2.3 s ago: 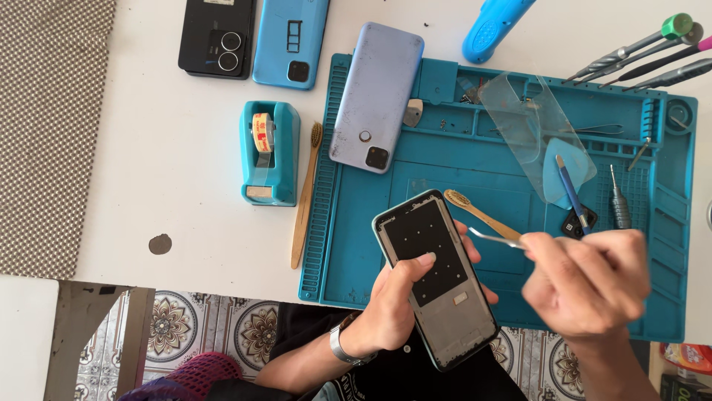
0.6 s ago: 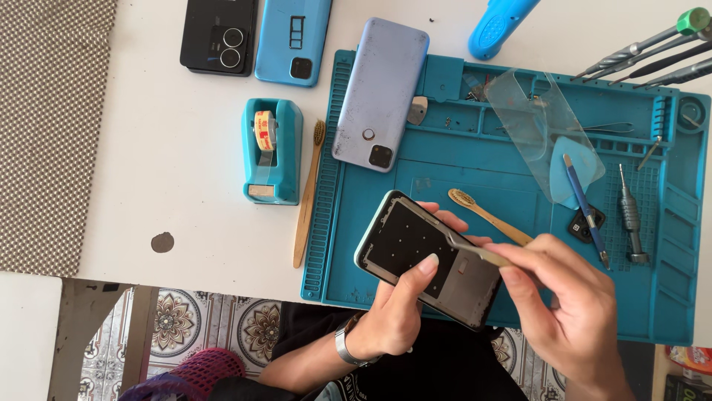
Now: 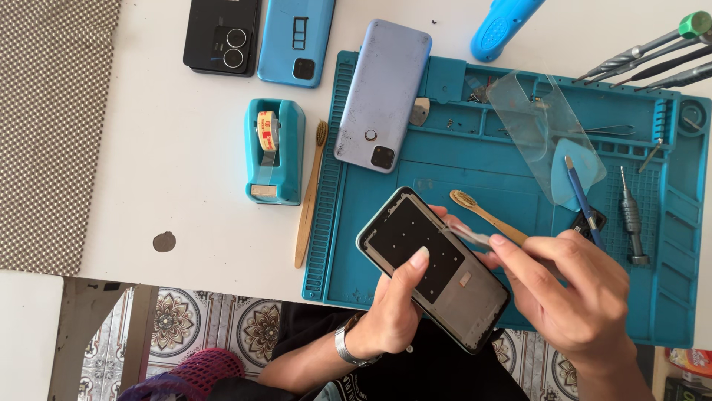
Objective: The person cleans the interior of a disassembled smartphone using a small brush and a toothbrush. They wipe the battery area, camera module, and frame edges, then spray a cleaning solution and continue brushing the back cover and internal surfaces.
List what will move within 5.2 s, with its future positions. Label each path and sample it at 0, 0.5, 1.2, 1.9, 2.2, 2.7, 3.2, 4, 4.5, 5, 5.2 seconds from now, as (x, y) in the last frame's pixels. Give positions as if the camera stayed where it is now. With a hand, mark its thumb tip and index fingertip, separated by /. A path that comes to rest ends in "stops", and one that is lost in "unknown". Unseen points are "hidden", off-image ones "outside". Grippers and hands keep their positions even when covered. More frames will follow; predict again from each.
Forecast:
disassembled smartphone frame: (434, 270) (434, 275) (446, 293) (438, 288) (434, 285) (440, 289) stops
curved metal tweezers: (485, 241) (482, 240) (542, 216) (512, 258) (505, 260) (498, 233) (509, 218) (541, 208) (513, 238) (494, 230) (493, 232)
thin adhesive strip: hidden hidden (487, 210) hidden hidden hidden (477, 201) (483, 234) (470, 230) (471, 223) (471, 220)
left hand: (422, 252)/(444, 214) (418, 247)/(451, 218) (412, 243)/(481, 248) (393, 235)/(467, 236) (380, 227)/(464, 231) (394, 229)/(472, 237) (402, 232)/(476, 243) (402, 231)/(476, 242) (395, 227)/(469, 242) (404, 234)/(472, 242) (404, 235)/(470, 242)
right hand: (502, 248)/(499, 232) (518, 248)/(499, 235) (583, 218)/(569, 215) (529, 261)/(542, 245) (514, 268)/(526, 253) (506, 244)/(513, 227) (555, 227)/(531, 215) (556, 208)/(564, 201) (527, 252)/(536, 227) (517, 249)/(511, 224) (521, 249)/(506, 230)

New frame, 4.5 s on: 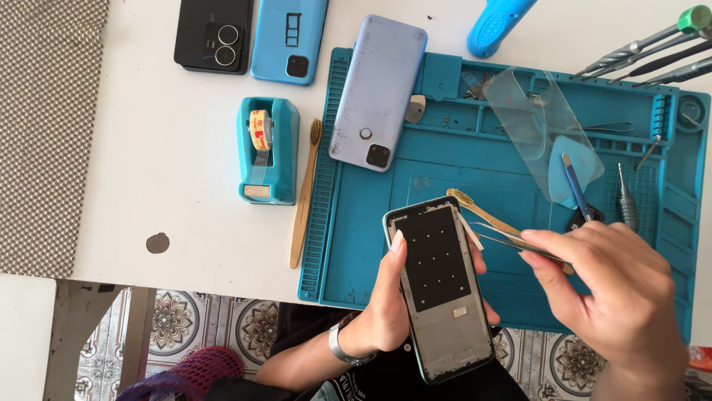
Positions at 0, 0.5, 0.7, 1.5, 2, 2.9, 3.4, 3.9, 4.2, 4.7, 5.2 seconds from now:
disassembled smartphone frame: (439, 288) (442, 291) (443, 291) (443, 292) (447, 292) (449, 298) (449, 297) (441, 290) (434, 278) (409, 261) (411, 260)
curved metal tweezers: (514, 239) (495, 231) (494, 233) (515, 224) (530, 217) (601, 231) (516, 254) (533, 211) (552, 208) (449, 306) (451, 315)
thin adhesive strip: (471, 232) (471, 224) (472, 221) (473, 211) (484, 207) hidden hidden hidden (483, 174) stops
left hand: (395, 229)/(470, 243) (404, 236)/(472, 243) (404, 237)/(470, 244) (405, 238)/(475, 240) (408, 237)/(481, 243) (419, 241)/(485, 255) (419, 241)/(484, 249) (381, 227)/(475, 248) (356, 216)/(462, 227) (317, 230)/(426, 201) (321, 234)/(423, 202)
right hand: (528, 253)/(538, 228) (518, 251)/(512, 225) (522, 250)/(507, 231) (517, 226)/(539, 239) (529, 222)/(551, 236) (560, 207)/(561, 193) (498, 233)/(496, 216) (515, 204)/(526, 194) (532, 217)/(540, 181) (474, 328)/(458, 294) (463, 337)/(449, 295)

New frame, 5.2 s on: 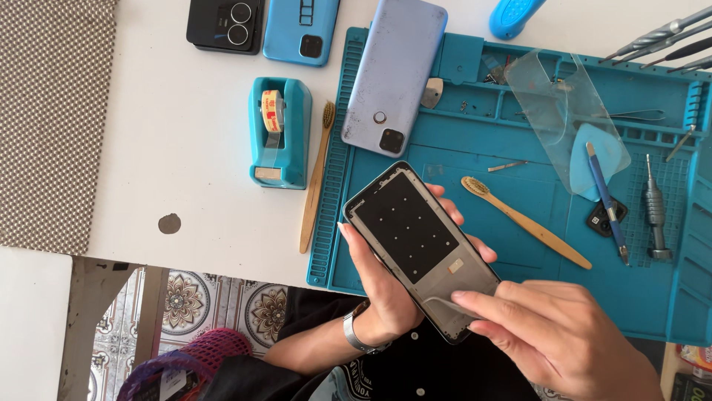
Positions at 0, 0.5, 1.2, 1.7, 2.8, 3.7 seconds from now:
disassembled smartphone frame: (424, 252) (430, 253) (434, 252) (434, 251) (451, 267) (437, 260)
curved metal tweezers: (463, 310) (463, 305) (466, 306) (471, 314) (478, 299) (482, 344)
left hand: (333, 221)/(440, 192) (345, 213)/(449, 195) (351, 219)/(454, 195) (351, 215)/(453, 195) (389, 215)/(485, 227) (358, 205)/(462, 209)
right hand: (474, 332)/(462, 289) (495, 320)/(477, 289) (473, 311)/(480, 307) (473, 313)/(482, 309) (492, 320)/(484, 291) (515, 337)/(501, 333)

